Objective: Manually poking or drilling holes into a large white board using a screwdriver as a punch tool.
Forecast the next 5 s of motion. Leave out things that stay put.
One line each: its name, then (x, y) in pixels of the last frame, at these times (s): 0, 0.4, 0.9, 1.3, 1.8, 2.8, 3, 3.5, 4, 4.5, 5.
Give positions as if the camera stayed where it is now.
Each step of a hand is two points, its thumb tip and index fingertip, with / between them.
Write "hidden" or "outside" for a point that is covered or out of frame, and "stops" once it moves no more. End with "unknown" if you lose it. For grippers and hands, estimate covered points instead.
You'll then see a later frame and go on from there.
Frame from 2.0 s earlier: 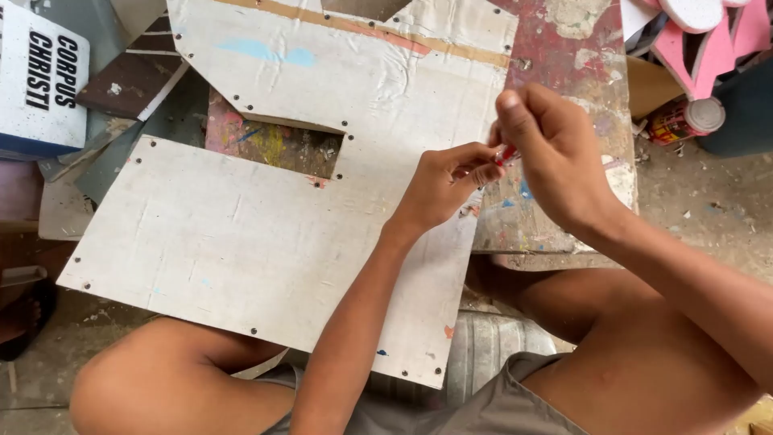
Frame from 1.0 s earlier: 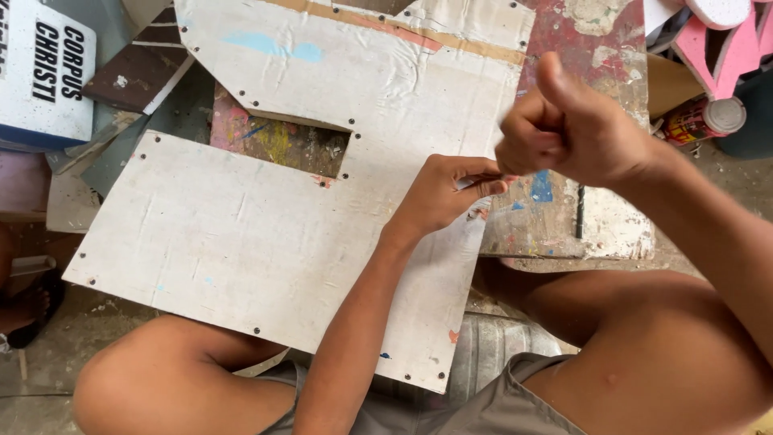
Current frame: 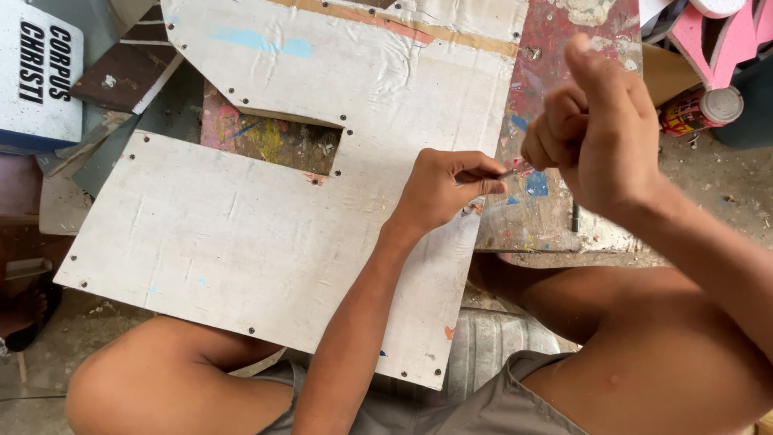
left hand: (504, 193)/(507, 170) (496, 187)/(503, 160) (494, 187)/(506, 160) (495, 189)/(508, 167) (498, 195)/(505, 176) (503, 191)/(502, 175) (509, 192)/(498, 178) (511, 195)/(495, 186) (486, 192)/(501, 177) (484, 194)/(504, 174) (492, 195)/(500, 181)
right hand: (584, 51)/(605, 141) (628, 46)/(587, 147) (569, 83)/(570, 157) (524, 104)/(525, 159) (591, 37)/(584, 142) (486, 100)/(501, 153) (571, 44)/(584, 133) (590, 56)/(607, 155) (531, 108)/(554, 178) (545, 92)/(525, 155) (526, 90)/(516, 143)

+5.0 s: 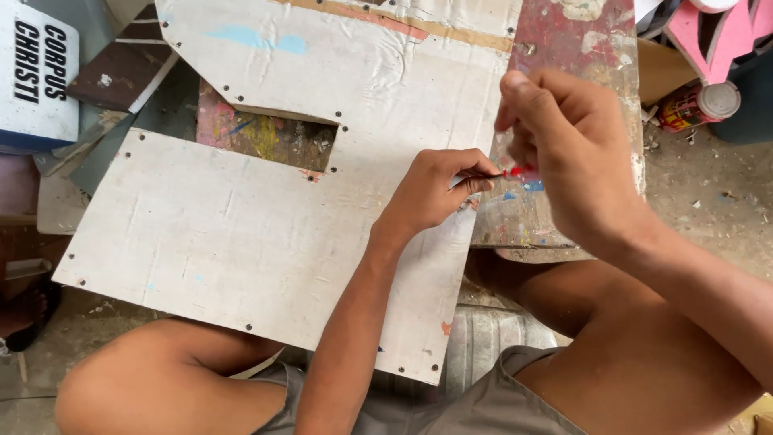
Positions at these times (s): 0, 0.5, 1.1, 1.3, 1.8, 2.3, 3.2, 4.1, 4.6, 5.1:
left hand: (488, 192)/(495, 178) (492, 176)/(506, 168) (513, 172)/(507, 156) (503, 167)/(496, 177) (520, 171)/(515, 154) (546, 170)/(541, 143) (524, 178)/(529, 171) (534, 167)/(521, 150) (534, 174)/(517, 144) (519, 187)/(519, 143)
right hand: (517, 85)/(508, 137) (465, 69)/(459, 130) (446, 119)/(509, 118) (452, 123)/(495, 67) (486, 116)/(474, 52) (476, 129)/(469, 55) (483, 131)/(461, 45) (448, 161)/(443, 63) (438, 162)/(437, 61) (442, 157)/(445, 61)

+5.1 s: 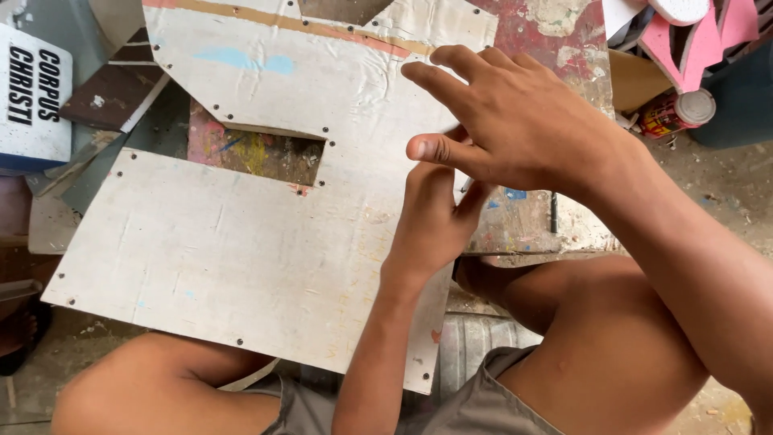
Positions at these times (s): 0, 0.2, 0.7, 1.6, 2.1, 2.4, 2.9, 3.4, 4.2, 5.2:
red-handled screwdriver: hidden hidden hidden hidden (485, 157) (485, 148) (487, 148) (489, 149) (488, 145) (578, 104)
left hand: (492, 183)/(489, 140) (495, 163)/(470, 157) (522, 178)/(491, 116) (499, 159)/(479, 148) (530, 191)/(493, 134) (524, 143)/(484, 116) (487, 176)/(498, 160) (509, 170)/(497, 156) (503, 191)/(497, 145) (459, 189)/(457, 185)
right hand: (411, 154)/(415, 63) (416, 146)/(417, 65) (423, 146)/(430, 67) (443, 111)/(441, 61) (454, 120)/(455, 67) (484, 95)/(488, 85) (487, 171)/(511, 120) (505, 137)/(523, 120) (512, 157)/(510, 132) (580, 116)/(606, 93)

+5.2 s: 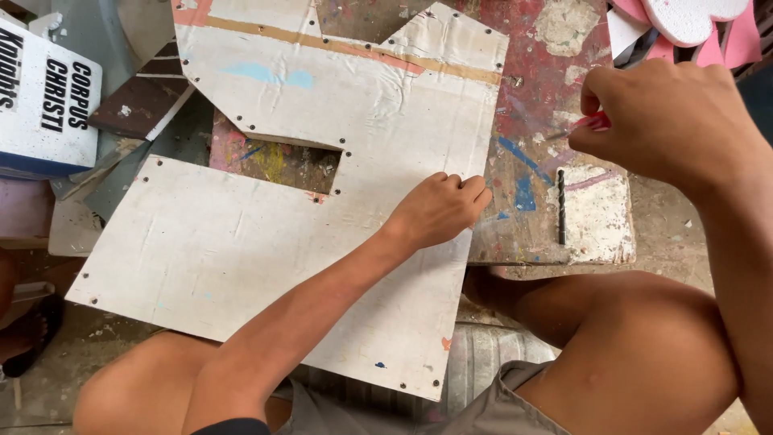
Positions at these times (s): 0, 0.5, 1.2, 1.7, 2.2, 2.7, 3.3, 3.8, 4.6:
red-handled screwdriver: (586, 124) (564, 138) (480, 183) stops
black drill bit: (560, 207) (560, 207) (560, 207) (554, 209) (492, 167) (462, 185) (429, 190) (410, 188) (408, 190)
left hand: (468, 203)/(466, 199) (490, 172)/(464, 207) (314, 163)/(315, 157) (347, 164)/(351, 155) (321, 164)/(321, 157) (320, 164)/(324, 165) (319, 162)/(322, 168) (321, 162)/(325, 170) (319, 164)/(314, 157)
right hand: (587, 136)/(613, 115) (580, 119)/(602, 129) (534, 187)/(554, 195) (557, 209)/(573, 200) (533, 191)/(519, 170) (512, 195)/(490, 178) (502, 192)/(485, 186) (494, 193)/(493, 200) (481, 199)/(499, 207)

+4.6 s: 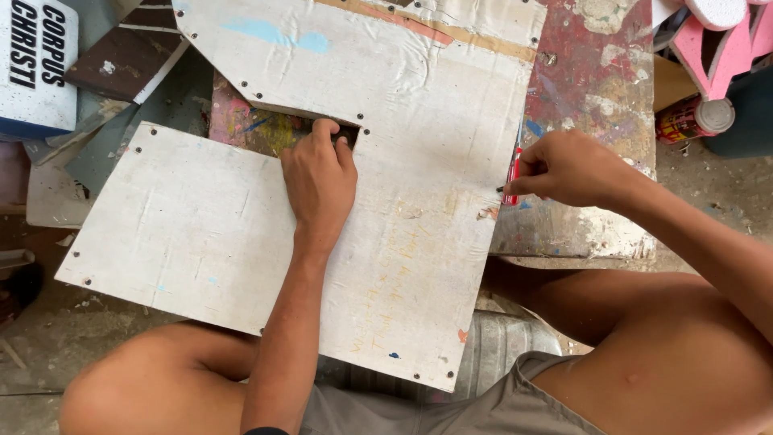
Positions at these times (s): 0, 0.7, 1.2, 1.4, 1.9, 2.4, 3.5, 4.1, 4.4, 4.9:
black drill bit: (506, 188) (523, 183) (527, 186) (520, 193) (511, 198) (517, 198) (512, 203) (508, 205) (489, 222) (496, 215)
left hand: (341, 140)/(337, 133) (341, 141)/(340, 132) (342, 143)/(340, 133) (342, 143)/(340, 135) (340, 141)/(337, 134) (342, 142)/(339, 133) (340, 142)/(339, 134) (341, 144)/(341, 137) (359, 156)/(358, 144) (313, 393)/(303, 381)
right hand: (513, 188)/(531, 197) (528, 188)/(532, 183) (539, 193)/(530, 193) (532, 198)/(531, 199) (527, 224)/(531, 211) (531, 211)/(536, 212) (523, 215)/(535, 219) (521, 217)/(528, 220) (521, 272)/(493, 215) (511, 231)/(504, 226)

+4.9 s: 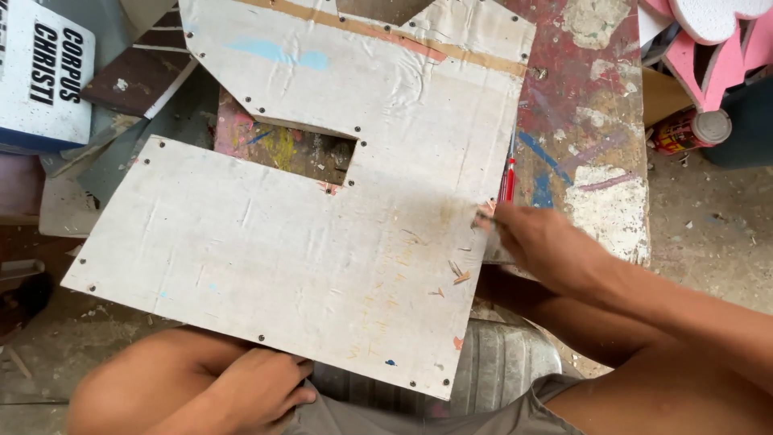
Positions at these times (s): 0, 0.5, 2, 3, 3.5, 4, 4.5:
black drill bit: (489, 217) (509, 186) (512, 199) (493, 217) (501, 198) (513, 195) (508, 187)
left hand: (309, 395)/(300, 382) (365, 400)/(388, 324) (379, 343)/(417, 312) stops
right hand: (504, 233)/(498, 228) (520, 200)/(523, 198) (524, 216)/(529, 215) (504, 241)/(510, 239) (515, 222)/(519, 215) (524, 214)/(528, 213) (521, 204)/(527, 212)

